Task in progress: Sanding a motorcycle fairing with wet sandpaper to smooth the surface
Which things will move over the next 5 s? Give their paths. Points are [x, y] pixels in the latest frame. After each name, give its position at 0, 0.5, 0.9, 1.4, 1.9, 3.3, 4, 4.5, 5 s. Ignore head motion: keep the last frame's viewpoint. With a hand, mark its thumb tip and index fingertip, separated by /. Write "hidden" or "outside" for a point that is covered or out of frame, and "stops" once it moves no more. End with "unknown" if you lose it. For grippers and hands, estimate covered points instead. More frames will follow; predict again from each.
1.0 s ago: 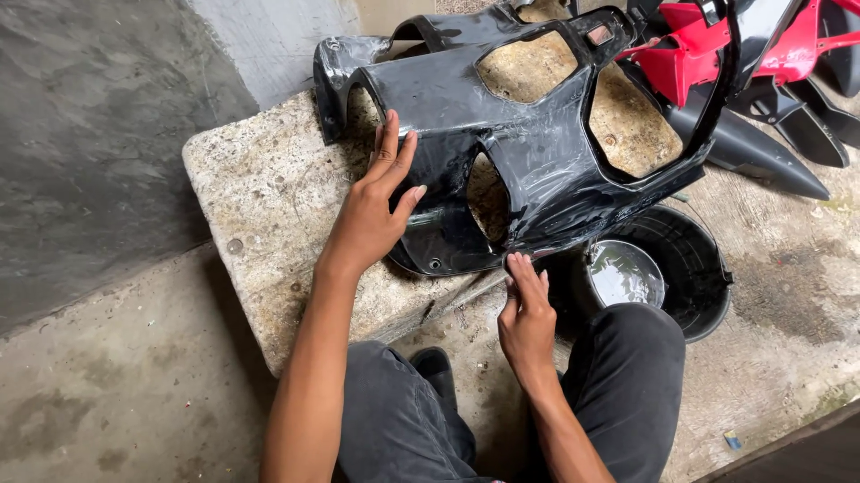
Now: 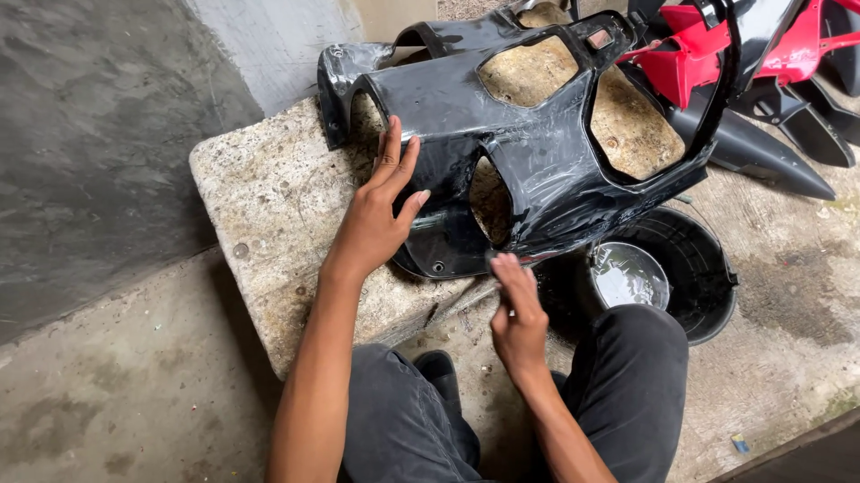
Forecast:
small gray sandpaper piece: [501, 260] [490, 257] [462, 253] [465, 252] [461, 252] [527, 261] [501, 261] [510, 260] [519, 262]
right hand: [501, 281]/[490, 258] [490, 281]/[481, 257] [454, 281]/[448, 257] [454, 281]/[450, 255] [449, 282]/[443, 256] [525, 281]/[522, 254] [490, 285]/[488, 258] [502, 286]/[496, 262] [512, 287]/[506, 259]

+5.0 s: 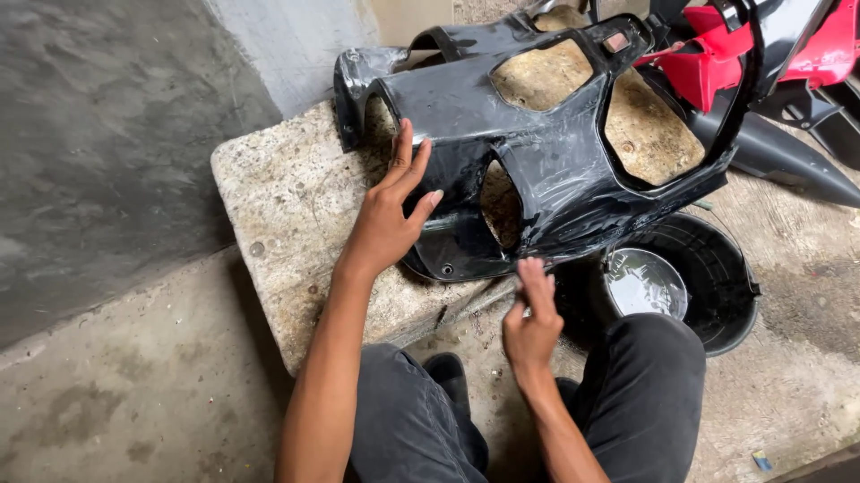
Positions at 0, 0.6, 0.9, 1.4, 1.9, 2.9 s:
small gray sandpaper piece: [529, 264] [501, 263] [482, 263] [464, 255] [467, 251] [458, 255]
right hand: [522, 289]/[516, 261] [494, 288]/[482, 261] [479, 287]/[467, 265] [468, 285]/[452, 262] [463, 282]/[453, 257] [455, 287]/[441, 259]

